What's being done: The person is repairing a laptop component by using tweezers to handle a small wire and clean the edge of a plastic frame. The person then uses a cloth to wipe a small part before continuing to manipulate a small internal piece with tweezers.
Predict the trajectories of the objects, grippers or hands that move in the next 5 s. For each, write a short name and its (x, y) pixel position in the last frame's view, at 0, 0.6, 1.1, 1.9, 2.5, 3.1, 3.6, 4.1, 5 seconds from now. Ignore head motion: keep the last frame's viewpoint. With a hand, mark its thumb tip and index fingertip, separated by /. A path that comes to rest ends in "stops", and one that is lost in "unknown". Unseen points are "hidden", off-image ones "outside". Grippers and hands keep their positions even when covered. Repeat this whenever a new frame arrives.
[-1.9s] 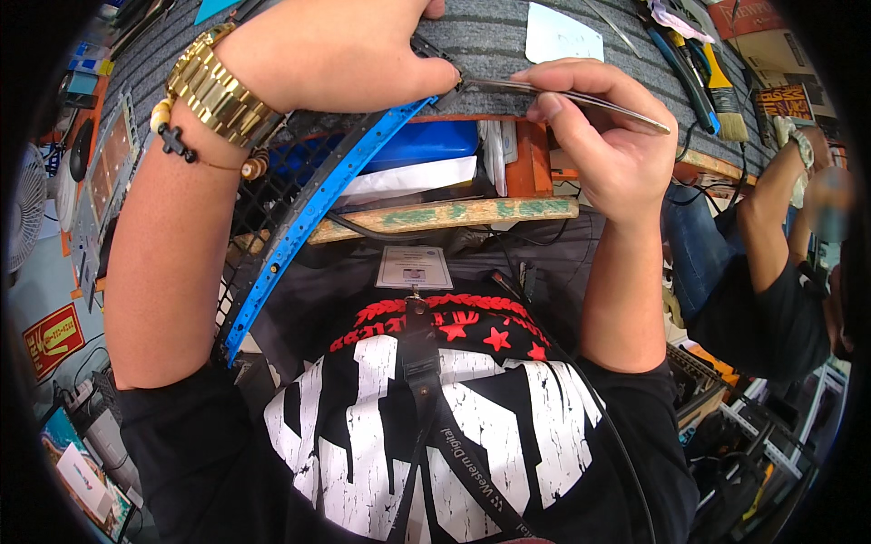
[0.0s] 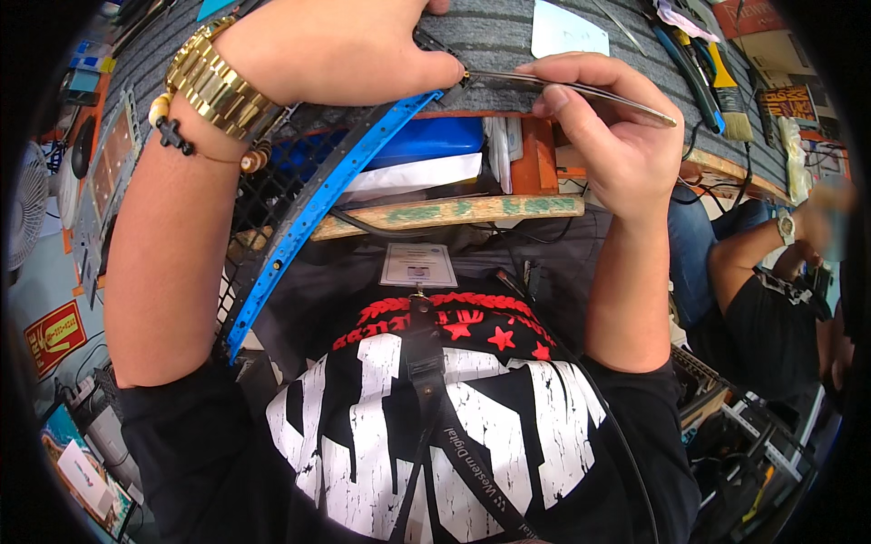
left hand: (463, 79)/(421, 6) (459, 74)/(421, 7) (456, 73)/(429, 9) (456, 73)/(417, 7) (442, 65)/(414, 11) (448, 68)/(419, 11) (440, 66)/(417, 9) stops

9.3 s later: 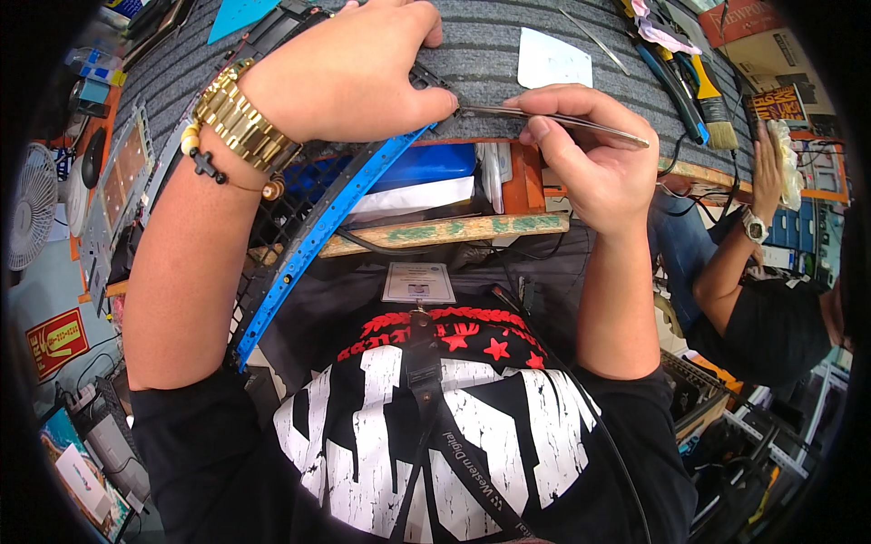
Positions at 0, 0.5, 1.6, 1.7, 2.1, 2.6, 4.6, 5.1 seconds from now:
metal tweezers: (554, 118) (553, 118) (553, 118) (553, 117) (554, 117) (553, 117) (566, 114) (573, 120)
black laptop keyboard frame with blue strip: (283, 181) (283, 181) (284, 179) (284, 179) (284, 179) (284, 179) (271, 145) (271, 145)
right hand: (541, 122)/(525, 102) (534, 123)/(523, 106) (536, 122)/(523, 106) (536, 122)/(522, 106) (537, 122)/(523, 105) (536, 121)/(522, 104) (553, 121)/(540, 103) (560, 127)/(543, 108)

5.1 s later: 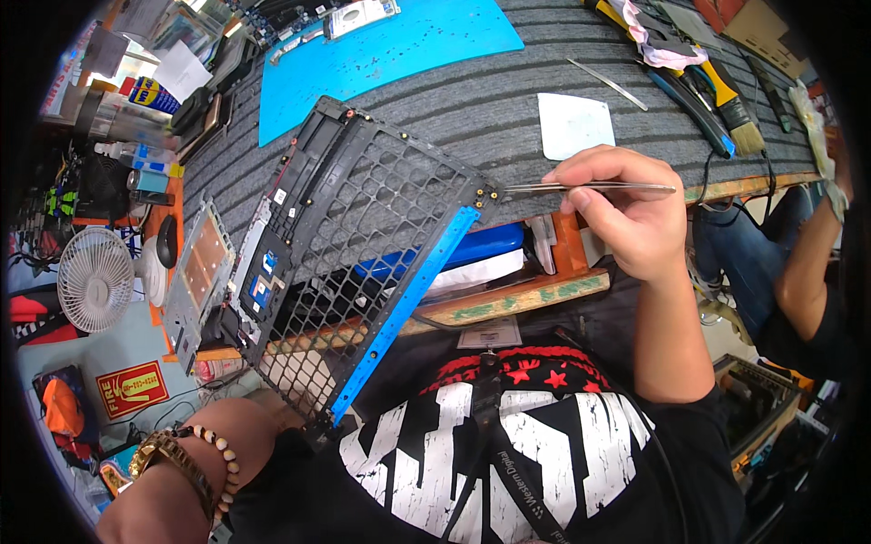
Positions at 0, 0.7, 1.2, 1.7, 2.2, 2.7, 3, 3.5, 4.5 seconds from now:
metal tweezers: (591, 188) (583, 183) (577, 180) (580, 201) stops
black laptop keyboard frame with blue strip: (344, 253) (344, 253) (339, 238) (343, 224) stops
right hand: (581, 197)/(562, 183) (570, 196)/(557, 181) (561, 188)/(549, 176) (564, 208)/(555, 194) stops

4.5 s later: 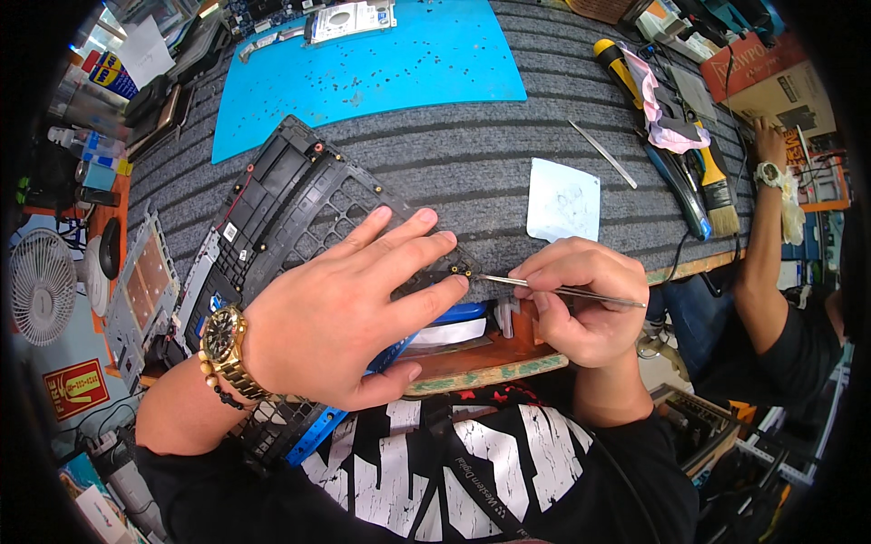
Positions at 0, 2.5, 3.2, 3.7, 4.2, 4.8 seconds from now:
metal tweezers: (562, 291) (560, 289) (560, 289) (558, 289) (562, 285) (562, 255)
small brass threaded insert: (468, 275) (468, 275) (468, 275) (470, 275) (473, 274) (477, 244)
left hand: (406, 361)/(463, 289) (404, 361)/(463, 287) (405, 362)/(460, 287) (405, 360)/(437, 290) stops
right hand: (540, 291)/(538, 284) (538, 290)/(537, 281) (539, 291)/(538, 281) (537, 292)/(535, 280) (542, 285)/(540, 275) (547, 256)/(539, 245)

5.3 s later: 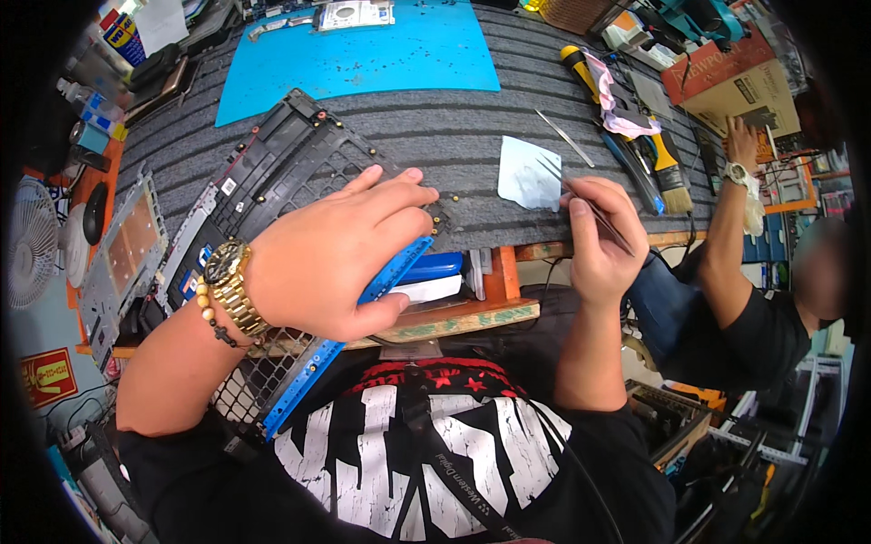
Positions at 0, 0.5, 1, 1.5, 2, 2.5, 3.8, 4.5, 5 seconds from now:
metal tweezers: (587, 204) (579, 208) (578, 207) (577, 209) (575, 207) (575, 223) (523, 236) (549, 232) (581, 210)
right hand: (577, 202)/(577, 186) (573, 202)/(575, 188) (570, 203)/(571, 189) (569, 204)/(571, 189) (568, 204)/(570, 190) (564, 224)/(562, 203) (515, 241)/(513, 226) (544, 238)/(545, 223) (575, 206)/(574, 189)

